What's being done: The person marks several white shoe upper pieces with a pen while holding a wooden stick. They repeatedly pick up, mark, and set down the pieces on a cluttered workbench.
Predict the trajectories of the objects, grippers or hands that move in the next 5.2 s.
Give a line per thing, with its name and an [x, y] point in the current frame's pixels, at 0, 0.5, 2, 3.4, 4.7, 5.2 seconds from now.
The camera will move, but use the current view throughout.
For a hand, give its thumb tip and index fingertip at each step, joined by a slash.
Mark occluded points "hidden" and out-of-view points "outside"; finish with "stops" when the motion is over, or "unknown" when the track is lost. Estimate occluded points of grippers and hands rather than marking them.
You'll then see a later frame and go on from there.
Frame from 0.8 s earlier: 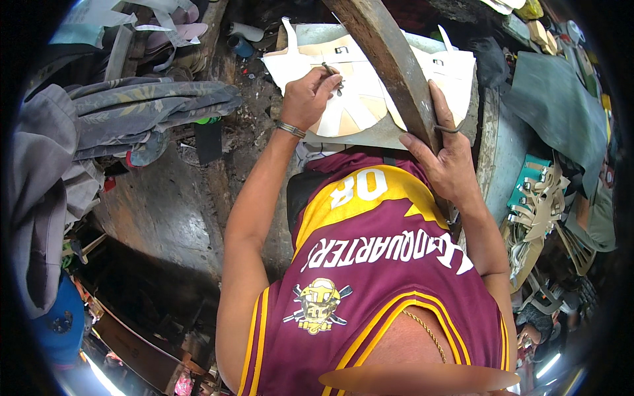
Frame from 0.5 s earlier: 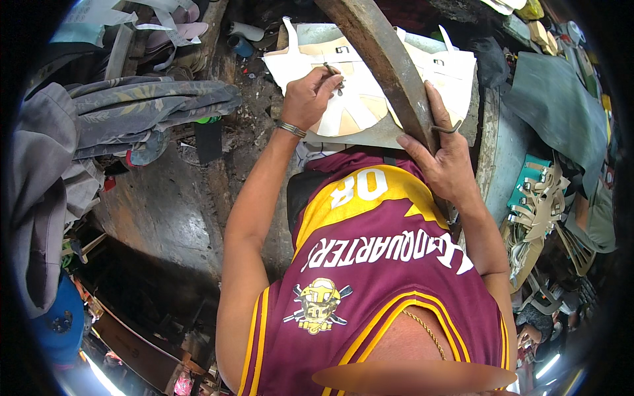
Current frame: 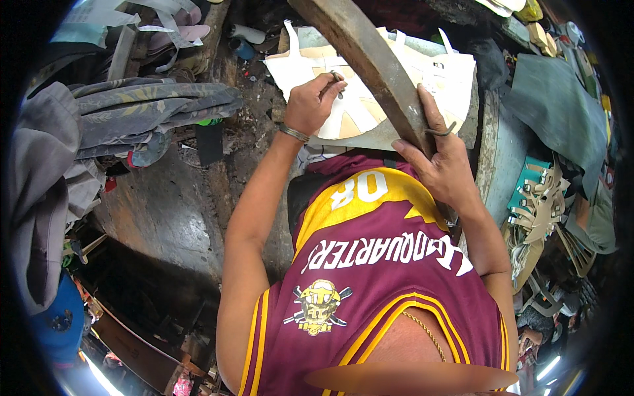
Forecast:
long wooden stick: [383, 75] [376, 86] [380, 79] [378, 77] [376, 166] [384, 157]
thin pen-like metal punch: [338, 80] [340, 83] [324, 76] [301, 70] [374, 43] [374, 50]
stack of white shoe uppers: [344, 94] [344, 94] [344, 94] [344, 94] [440, 96] [433, 96]
left hand: [342, 85]/[339, 82] [341, 86]/[337, 83] [331, 84]/[330, 75] [312, 71]/[311, 75] [381, 40]/[382, 40] [382, 46]/[381, 49]
right hand: [401, 148]/[419, 86] [398, 144]/[406, 90] [393, 150]/[410, 90] [395, 146]/[405, 100] [369, 173]/[385, 168] [461, 103]/[483, 93]

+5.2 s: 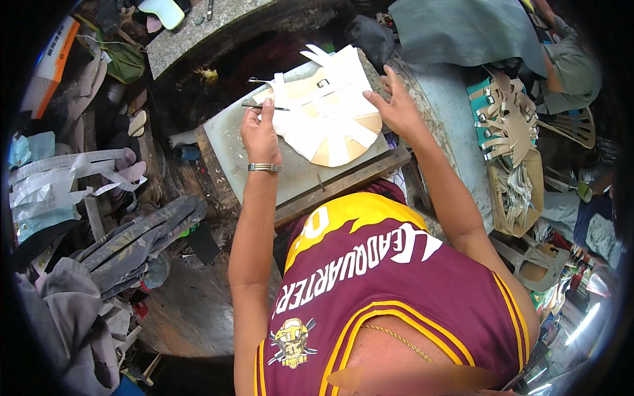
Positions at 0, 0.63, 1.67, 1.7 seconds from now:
thin pen-like metal punch: [266, 107] [262, 121] [266, 53] [270, 56]
stack of white shoe uppers: [329, 113] [311, 112] outside outside
left hand: [268, 100]/[271, 102] [267, 114]/[270, 117] [275, 46]/[264, 39] [278, 49]/[269, 43]
right hand: [362, 97]/[378, 72] [348, 99]/[359, 91] outside outside

